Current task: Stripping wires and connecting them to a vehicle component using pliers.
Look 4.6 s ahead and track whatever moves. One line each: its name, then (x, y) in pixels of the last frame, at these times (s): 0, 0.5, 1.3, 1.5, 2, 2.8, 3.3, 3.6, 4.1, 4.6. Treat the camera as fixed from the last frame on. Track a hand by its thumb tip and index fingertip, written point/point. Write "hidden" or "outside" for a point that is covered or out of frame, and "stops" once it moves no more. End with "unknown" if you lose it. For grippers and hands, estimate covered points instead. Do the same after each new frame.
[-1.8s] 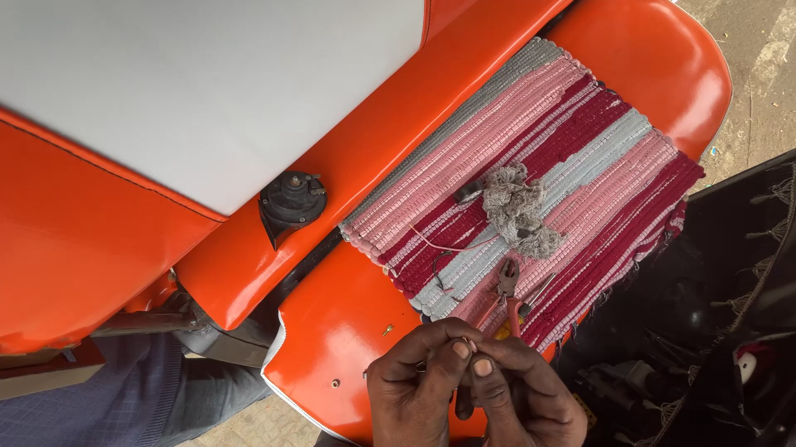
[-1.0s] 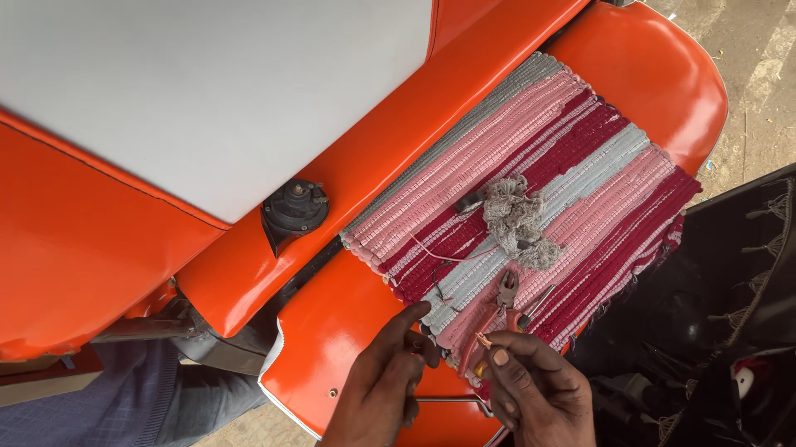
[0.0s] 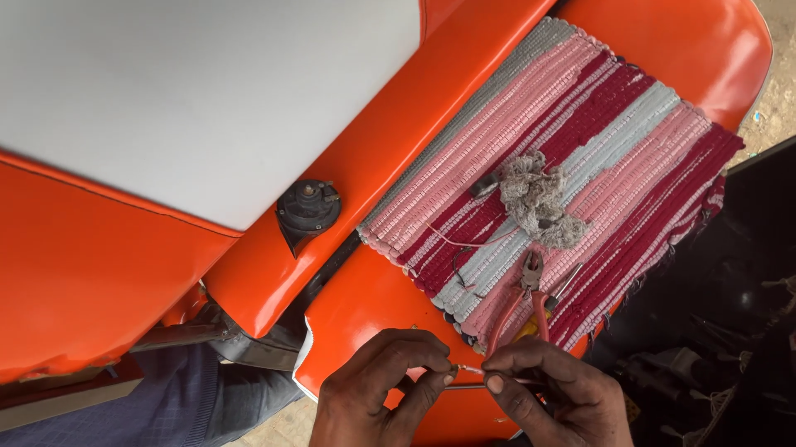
thick pink wire: (510, 379) (519, 369) (491, 362) (500, 360) (491, 357) (488, 358) (511, 367) (517, 370) (521, 379) (506, 360)
small brass terminal: (454, 369) (461, 361) (474, 355) (467, 353) (469, 352) (472, 354) (472, 353) hidden hidden hidden
left hand: (445, 378)/(444, 360) (462, 374)/(462, 345) (462, 363)/(465, 344) (458, 366)/(467, 343) (459, 367)/(465, 338) (459, 360)/(468, 344) (460, 357)/(469, 336) (431, 345)/(444, 353) (473, 372)/(474, 358) (493, 376)/(486, 370)
right hand: (503, 379)/(503, 368) (503, 373)/(499, 364) (496, 367)/(494, 351) (500, 366)/(498, 352) (498, 368)/(496, 351) (492, 372)/(490, 352) (496, 370)/(496, 350) (514, 373)/(513, 365) (519, 373)/(524, 363) (521, 374)/(518, 368)

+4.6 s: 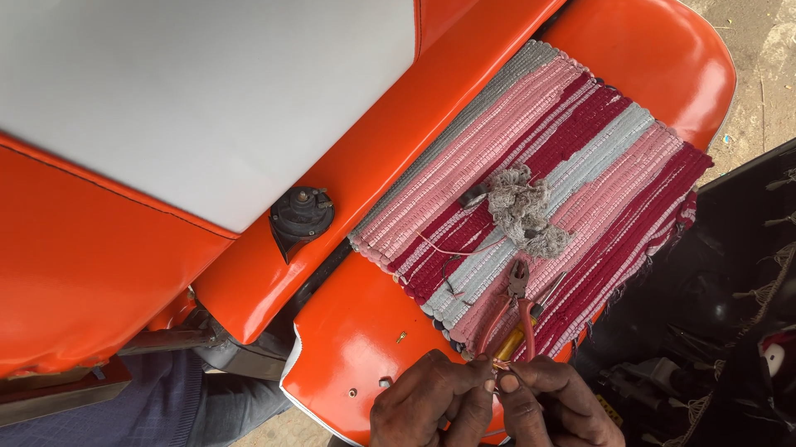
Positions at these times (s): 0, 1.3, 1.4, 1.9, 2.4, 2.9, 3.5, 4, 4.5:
thick pink wire: (500, 366) (473, 385) (469, 376) (488, 375) (481, 358) (475, 357) (488, 356) (498, 359) (498, 370)
left hand: (487, 381)/(481, 375) (454, 399)/(450, 376) (446, 393)/(439, 370) (462, 375)/(468, 367) (470, 367)/(457, 343) (430, 359)/(456, 309) (447, 373)/(464, 326) (476, 363)/(490, 358) (483, 373)/(502, 359)
right hand: (513, 380)/(511, 374) (499, 376)/(495, 387) (496, 371)/(490, 382) (500, 375)/(499, 377) (507, 362)/(504, 367) (520, 376)/(511, 373) (510, 368)/(502, 374) (524, 366)/(502, 386) (521, 372)/(489, 364)

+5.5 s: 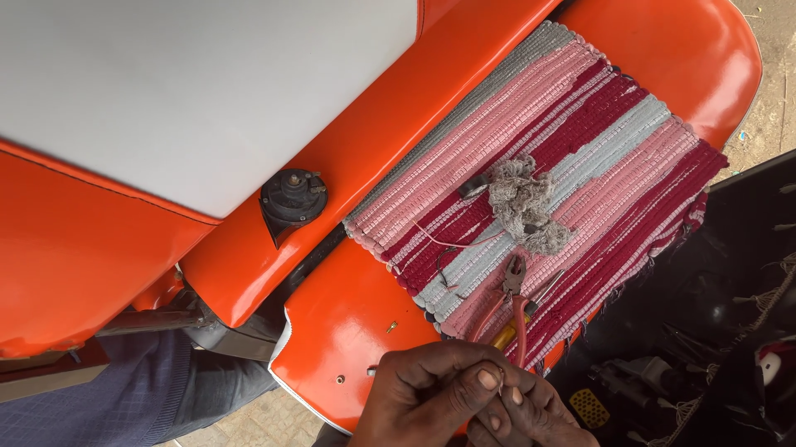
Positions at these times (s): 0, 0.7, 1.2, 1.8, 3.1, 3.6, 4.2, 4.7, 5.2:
red-handled pliers: (511, 297) (511, 297) (511, 297) (511, 297) (511, 297) (511, 297) (511, 297) (529, 306) (564, 300)
thick pink wire: (500, 382) (486, 348) (471, 392) (501, 388) (492, 386) (504, 394) (460, 351) (436, 326) (481, 262)
small brass terminal: hidden hidden hidden (459, 374) (456, 373) (465, 380) (434, 352) (417, 335) (437, 312)
left hand: (487, 369)/(511, 383) (413, 323)/(426, 319) (393, 333)/(442, 322) (457, 374)/(469, 364) (444, 376)/(453, 357) (452, 387)/(460, 374) (457, 406)/(456, 397) (410, 344)/(414, 335) (428, 319)/(443, 330)
right hand: (521, 382)/(483, 386) (504, 355)/(487, 362) (440, 398)/(443, 378) (474, 387)/(477, 367) (476, 389)/(474, 365) (484, 396)/(480, 383) (491, 412)/(482, 403) (518, 345)/(545, 322) (562, 335)/(556, 307)

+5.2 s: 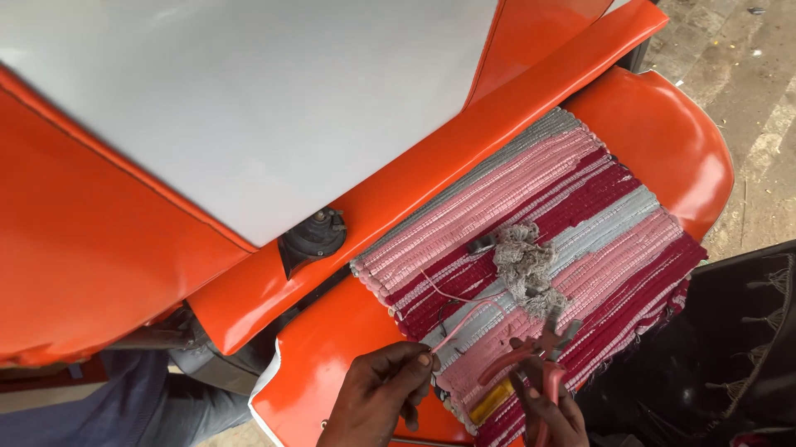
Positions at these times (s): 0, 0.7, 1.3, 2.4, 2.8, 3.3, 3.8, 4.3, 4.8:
red-handled pliers: (542, 358) (489, 394) (495, 398) (483, 392) (487, 400) (489, 395) stops
thick pink wire: (476, 310) (520, 301) (522, 299) (503, 293) (507, 290) (509, 289) (518, 280) (516, 293) (519, 290)
small brass terminal: (432, 354) (465, 347) (472, 351) (465, 337) (466, 338) (467, 333) (468, 332) (469, 338) (469, 340)
left hand: (424, 359)/(435, 373) (455, 353)/(468, 361) (468, 367)/(471, 368) (453, 349)/(452, 337) (449, 372)/(448, 343) (439, 381)/(447, 336) (444, 366)/(448, 344) (447, 366)/(453, 350) (450, 361)/(453, 349)
right hand: (539, 392)/(534, 364) (508, 389)/(491, 374) (493, 405)/(494, 386) (475, 431)/(485, 386) (496, 415)/(477, 399) (490, 429)/(474, 401) outside/(475, 396) outside/(477, 391) (492, 441)/(486, 387)

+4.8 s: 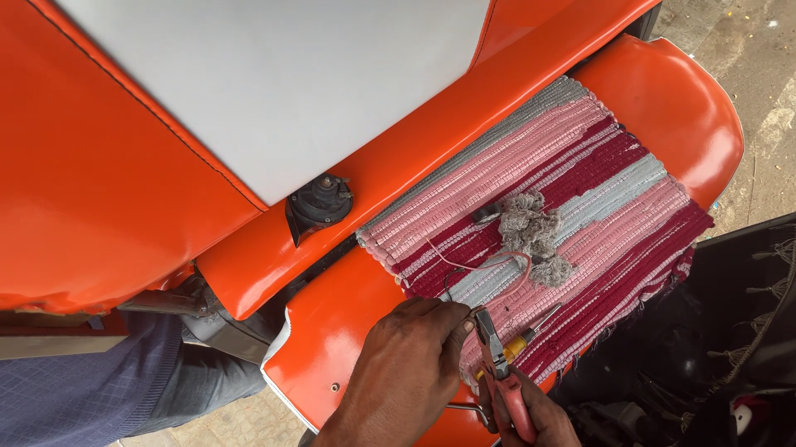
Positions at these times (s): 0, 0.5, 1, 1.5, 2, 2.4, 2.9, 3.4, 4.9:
red-handled pliers: (500, 371) (502, 378) (500, 377) (508, 384) (519, 391) (528, 400) (531, 401) (534, 402) hidden
thick pink wire: (526, 264) (530, 271) (520, 270) (543, 281) (565, 288) (567, 288) (567, 275) (562, 277) (547, 277)
small brass terminal: (475, 313) (480, 318) (473, 319) (483, 326) (494, 334) (502, 343) stops
left hand: (457, 333)/(459, 322) (471, 328)/(472, 341) (464, 330)/(464, 344) (471, 336)/(482, 352) (480, 344)/(493, 374) (491, 353)/(504, 385) (489, 343)/(506, 374) (487, 348)/(509, 370) (493, 361)/(487, 375)
right hand: (497, 415)/(491, 364) (492, 416)/(486, 373) (492, 398)/(490, 366) (500, 411)/(497, 370) (506, 405)/(507, 365) (511, 400)/(517, 375) unknown

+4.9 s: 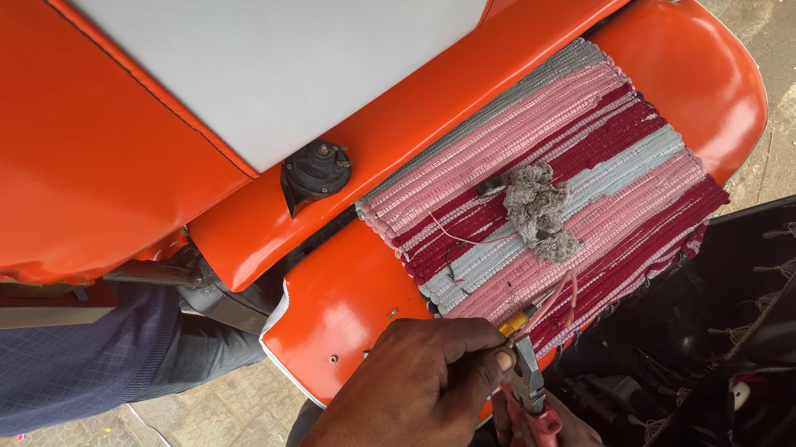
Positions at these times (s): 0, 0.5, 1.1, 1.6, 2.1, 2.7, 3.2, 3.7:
red-handled pliers: hidden hidden (534, 386) (535, 382) (536, 382) (537, 383) (534, 376) (576, 354)
thick pink wire: (571, 274) (560, 257) (545, 244) (549, 240) (570, 251) (567, 249) (568, 248) (521, 282)
small brass terminal: (512, 340) (508, 322) (500, 316) (502, 313) (512, 320) (511, 322) (507, 313) (506, 380)
left hand: (506, 361)/(499, 375) (485, 365)/(480, 349) (482, 377)/(470, 340) (480, 376)/(473, 340) (492, 345)/(488, 342) (497, 341)/(491, 356) (493, 335)/(499, 339) (505, 399)/(518, 415)

